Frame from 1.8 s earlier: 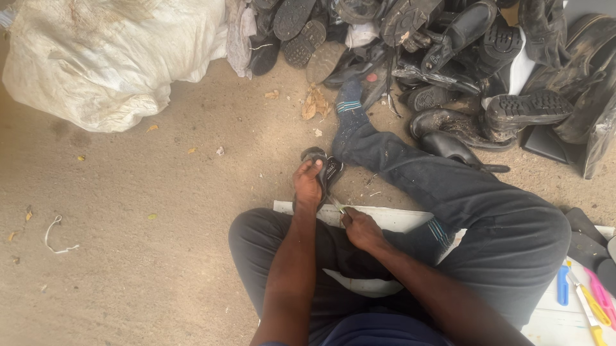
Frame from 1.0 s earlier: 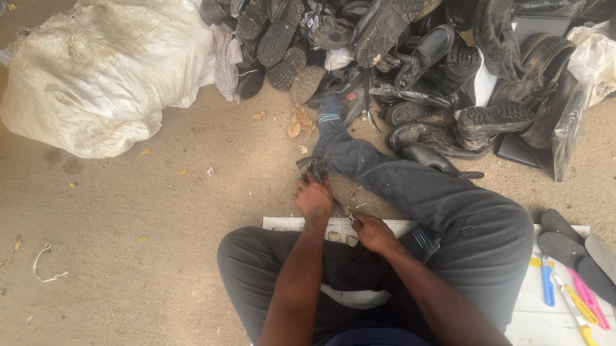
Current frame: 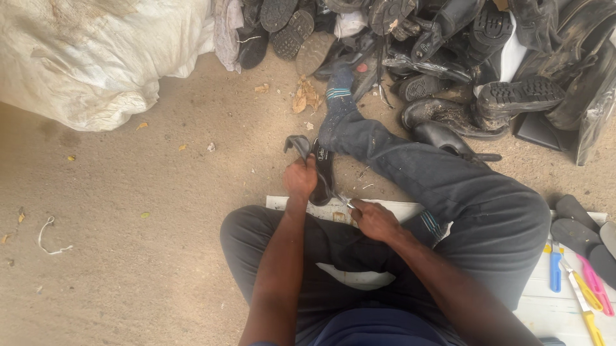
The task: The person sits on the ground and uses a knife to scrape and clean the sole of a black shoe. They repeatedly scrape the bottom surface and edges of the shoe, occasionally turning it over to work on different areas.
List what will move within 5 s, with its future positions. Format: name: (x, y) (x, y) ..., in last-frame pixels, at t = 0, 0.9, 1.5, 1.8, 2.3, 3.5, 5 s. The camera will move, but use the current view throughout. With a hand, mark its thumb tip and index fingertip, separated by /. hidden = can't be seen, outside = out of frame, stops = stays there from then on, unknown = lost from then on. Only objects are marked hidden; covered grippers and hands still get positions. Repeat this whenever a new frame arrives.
knife with yellow-green handle: (347, 203) (348, 221) (343, 196) (341, 201) (351, 173) (343, 203) (336, 191)
small black shoe with black-lined sole: (321, 174) (326, 176) (338, 169) (343, 168) (341, 176) (338, 170) (338, 170)
black leather shoe upper: hidden (297, 155) (304, 159) (308, 161) (308, 181) (295, 189) (436, 56)
left hand: (314, 156)/(309, 164) (308, 152)/(310, 162) (305, 153)/(314, 155) (305, 150)/(312, 154) (322, 162)/(308, 153) (300, 168)/(295, 168) (456, 137)/(442, 98)
right hand: (351, 206)/(352, 206) (348, 223)/(351, 226) (343, 211)/(344, 210) (336, 216)/(338, 217) (356, 187)/(357, 176) (349, 209)/(346, 200) (350, 207)/(352, 203)

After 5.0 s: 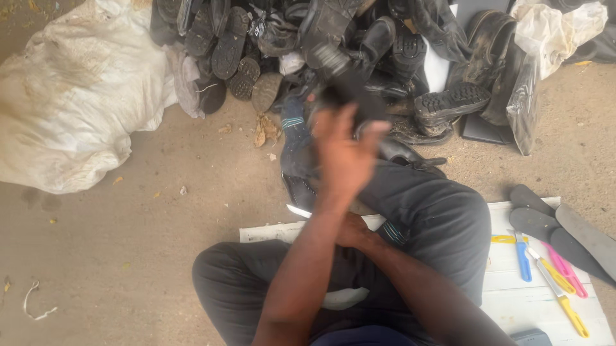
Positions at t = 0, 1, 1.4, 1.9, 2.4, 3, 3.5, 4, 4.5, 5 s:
knife with yellow-green handle: (308, 214) (334, 179) (335, 175) (322, 209) (323, 184) (297, 190) (297, 194) (295, 196) (296, 208) (301, 227)
small black shoe with black-lined sole: (301, 193) (272, 210) hidden hidden hidden hidden hidden hidden hidden hidden
small black strap shoe: (375, 45) (375, 45) (375, 45) (360, 51) (269, 196) (274, 185) (272, 185) (272, 186) (273, 186) (276, 188)
left hand: (380, 151)/(361, 119) (249, 211)/(257, 208) (262, 81)/(259, 80) (358, 87)/(349, 81) (273, 209)/(272, 206) (284, 190)/(281, 187) (282, 190)/(277, 186) (280, 191)/(275, 189) (279, 190)/(276, 190) (283, 192)/(283, 192)
right hand: (322, 228)/(325, 223) (340, 193)/(343, 181) (338, 189)/(337, 186) (323, 215)/(322, 210) (331, 201)/(330, 196) (302, 196)/(302, 188) (304, 204)/(305, 194) (298, 201)/(300, 205) (298, 214)/(298, 218) (302, 234)/(305, 235)

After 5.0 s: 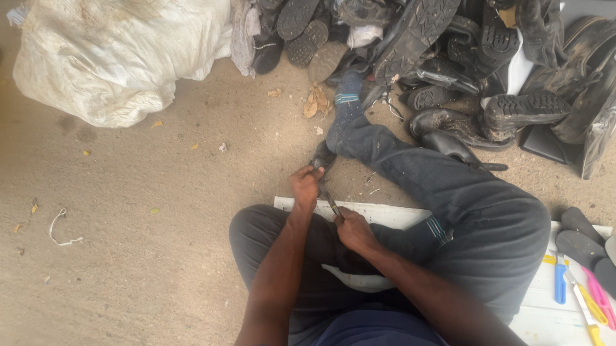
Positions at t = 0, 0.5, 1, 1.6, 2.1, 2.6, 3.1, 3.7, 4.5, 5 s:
knife with yellow-green handle: (334, 208) (354, 215) (355, 213) (359, 202) (371, 199) (372, 184) (367, 194) (356, 190) (352, 217) (364, 202)
small black strap shoe: (321, 163) (332, 177) (339, 175) (349, 175) (338, 181) (346, 180) (336, 180) (337, 176) (334, 176) (337, 166)
left hand: (322, 169)/(321, 169) (335, 174)/(334, 174) (339, 171)/(338, 173) (350, 176)/(351, 168) (350, 184)/(348, 179) (357, 179)/(356, 173) (351, 169)/(346, 164) (345, 164)/(341, 159) (334, 166)/(329, 158) (351, 180)/(346, 172)
right hand: (334, 215)/(336, 216) (356, 223)/(357, 232) (355, 221)/(357, 223) (357, 206)/(359, 202) (368, 203)/(369, 201) (373, 190)/(373, 184) (368, 200)/(368, 195) (357, 198)/(359, 194) (357, 227)/(354, 232) (364, 210)/(363, 209)

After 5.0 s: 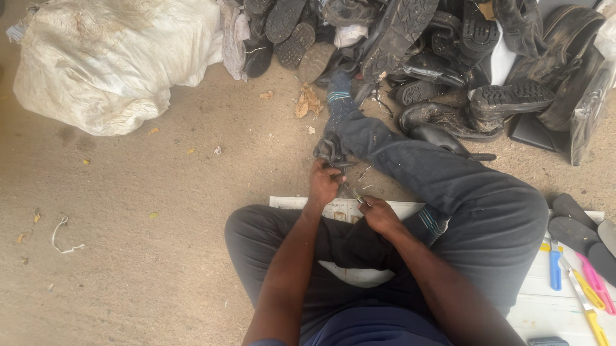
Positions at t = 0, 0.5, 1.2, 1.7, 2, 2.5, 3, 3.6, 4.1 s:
knife with yellow-green handle: (359, 198) (355, 204) (353, 209) (348, 217) (349, 206) (339, 172) (329, 189) (351, 191) (359, 194)
small black strap shoe: (330, 163) (334, 163) (338, 165) (338, 165) (339, 174) stops
black shoe upper with strap: hidden hidden hidden hidden (311, 162) (319, 160) (304, 170) outside hidden
left hand: (345, 177)/(340, 170) (347, 177)/(344, 175) (346, 174)/(347, 171) (341, 172)/(343, 169) (331, 171)/(325, 166) (327, 170)/(321, 173) (307, 171)/(303, 179) (483, 174)/(467, 105) (331, 186)/(323, 174)
right hand: (359, 206)/(359, 205) (356, 210)/(353, 216) (352, 216)/(351, 217) (343, 221)/(345, 217) (345, 213)/(347, 206) (340, 180)/(339, 171) (332, 194)/(329, 190) (364, 215)/(363, 200) (365, 203)/(364, 200)

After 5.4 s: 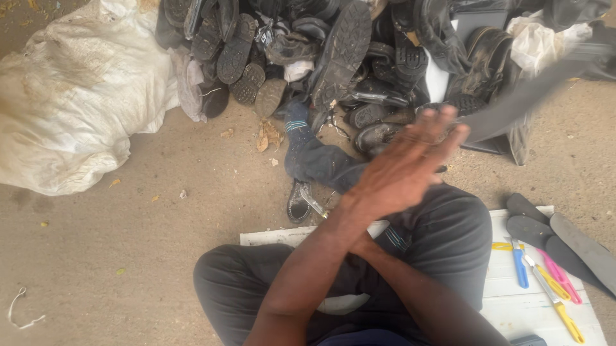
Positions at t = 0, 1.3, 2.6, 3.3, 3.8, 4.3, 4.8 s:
knife with yellow-green handle: (319, 208) (327, 212) (327, 208) (289, 203) (286, 203) (291, 210) (291, 213)
dusty black lace-up shoe: (342, 54) (343, 43) (275, 200) (270, 195) stops
left hand: (407, 170)/(410, 124) (332, 93)/(304, 72) (294, 207)/(296, 200) (280, 211)/(282, 206) (283, 209)/(280, 207) (276, 205)/(273, 199) (278, 206)/(275, 201)
right hand: (334, 216)/(330, 207) (332, 223)/(330, 218) (333, 230)/(332, 214) (300, 213)/(297, 202) (301, 218)/(297, 202) (302, 223)/(301, 212) (295, 221)/(291, 221)

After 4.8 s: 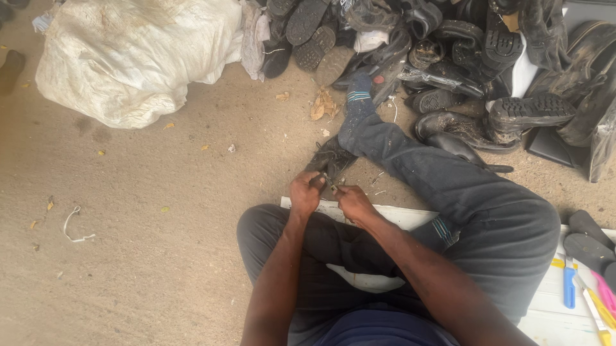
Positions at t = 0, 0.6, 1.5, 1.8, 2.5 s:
knife with yellow-green handle: (334, 188) (343, 226) (379, 225) (373, 237) (372, 238)
dusty black lace-up shoe: (325, 164) (335, 174) (366, 187) stops
left hand: (322, 178)/(319, 173) (335, 184)/(336, 177) (361, 184)/(364, 182) (356, 180)/(359, 181) (359, 208)/(364, 202)
right hand: (336, 196)/(331, 196) (344, 234)/(341, 238) (376, 241)/(371, 242) (371, 245)/(363, 243) (376, 249)/(371, 255)

